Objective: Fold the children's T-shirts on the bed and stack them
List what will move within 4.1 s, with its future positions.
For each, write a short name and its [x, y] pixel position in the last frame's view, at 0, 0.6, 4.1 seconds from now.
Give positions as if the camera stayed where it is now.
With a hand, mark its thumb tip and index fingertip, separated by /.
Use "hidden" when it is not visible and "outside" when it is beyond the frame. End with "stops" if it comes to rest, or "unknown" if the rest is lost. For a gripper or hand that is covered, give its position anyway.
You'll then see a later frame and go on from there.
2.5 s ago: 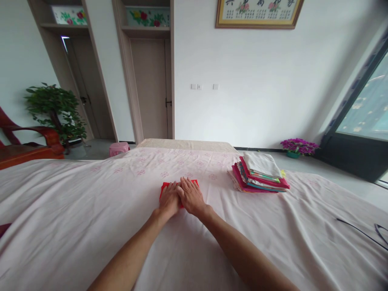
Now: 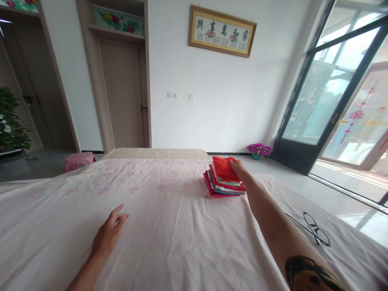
red T-shirt: hidden [218, 170] [203, 165]
left hand: [124, 214]/[123, 206] [125, 216]/[127, 209] [127, 218]/[132, 215]

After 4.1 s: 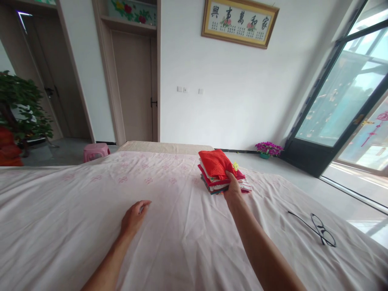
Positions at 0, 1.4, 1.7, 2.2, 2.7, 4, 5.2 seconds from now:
red T-shirt: [216, 163] [146, 177] [133, 193] [132, 205] hidden [143, 207] hidden
white printed shirt with yellow trim: [233, 168] [152, 188] [152, 188] [152, 188] [152, 188] [152, 188] [157, 192]
left hand: [147, 206]/[150, 203] [137, 199]/[142, 197] [116, 197]/[127, 193] [136, 205]/[135, 207] unknown
right hand: [225, 170]/[225, 169] [164, 180]/[164, 177] [135, 215]/[127, 219] [144, 248]/[129, 242] [159, 218]/[150, 211] [157, 202]/[160, 205] [174, 200]/[171, 189]

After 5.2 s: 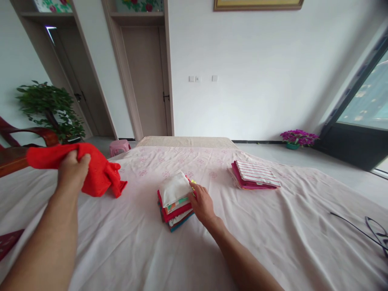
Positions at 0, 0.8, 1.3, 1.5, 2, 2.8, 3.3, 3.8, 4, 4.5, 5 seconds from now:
white printed shirt with yellow trim: [175, 188] [181, 186] [176, 183] [172, 184] [181, 193] [177, 198] [142, 189] [108, 180] [111, 185] stops
white printed shirt with orange trim: [178, 204] [178, 204] [178, 204] [178, 204] [178, 204] [178, 204] [178, 204] [177, 193] [178, 192] [158, 197] [168, 197]
right hand: [192, 195]/[189, 185] [185, 215]/[170, 213] [182, 203]/[184, 187] [189, 191]/[188, 188] [202, 193]/[202, 189] [204, 198]/[206, 194] [198, 200]/[194, 191] [191, 197]/[192, 195] [192, 195]/[189, 195] [185, 200]/[179, 195] [186, 199]/[183, 199]

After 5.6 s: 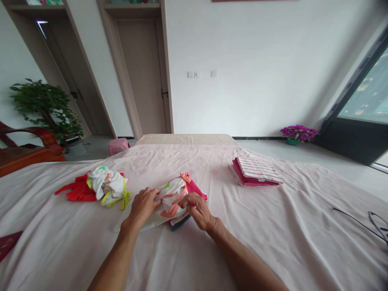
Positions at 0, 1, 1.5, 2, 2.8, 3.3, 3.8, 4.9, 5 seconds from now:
white printed shirt with orange trim: [168, 200] [133, 207] [108, 212] stops
pink T-shirt: [196, 191] [196, 191] [182, 194] [157, 207] [163, 204] [129, 195] [95, 187] stops
white CHINA T-shirt: [183, 218] [183, 218] [183, 218] [183, 218] [183, 218] [183, 218] [181, 200] [178, 199] [177, 201]
right hand: [189, 209]/[183, 210] [196, 194]/[196, 186] [178, 204]/[176, 206] [189, 202]/[186, 199] [195, 185]/[192, 185] [200, 190]/[197, 190] [201, 192]/[199, 194] [177, 207]/[182, 190] [177, 208]/[179, 198]

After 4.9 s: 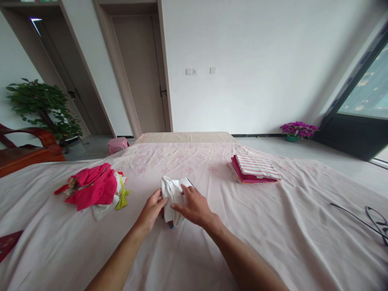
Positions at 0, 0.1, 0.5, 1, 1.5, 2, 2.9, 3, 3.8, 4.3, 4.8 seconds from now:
white CHINA T-shirt: [175, 196] [174, 198] [178, 193] [182, 198] [164, 200] [171, 196] [104, 171] [106, 178] [101, 181] stops
teal and orange striped T-shirt: [170, 224] [170, 224] [170, 224] [170, 224] [170, 224] [170, 224] [170, 224] [179, 201] [178, 195] [182, 202] [170, 200]
left hand: [171, 197]/[172, 190] [173, 199]/[174, 189] [141, 195]/[142, 186] [157, 201]/[159, 198] [125, 194]/[125, 189] [167, 200]/[174, 188] [82, 153]/[72, 149] [99, 160]/[86, 154] [169, 187]/[173, 188] [168, 201]/[164, 195] [133, 186]/[132, 184]
right hand: [175, 205]/[180, 188] [175, 205]/[177, 196] [203, 182]/[203, 184] [206, 188]/[204, 184] [184, 201]/[183, 193] [197, 175]/[196, 179] [199, 187]/[199, 189] [195, 192]/[197, 192] [189, 192]/[189, 181] [203, 187]/[202, 182] [181, 220]/[185, 208]

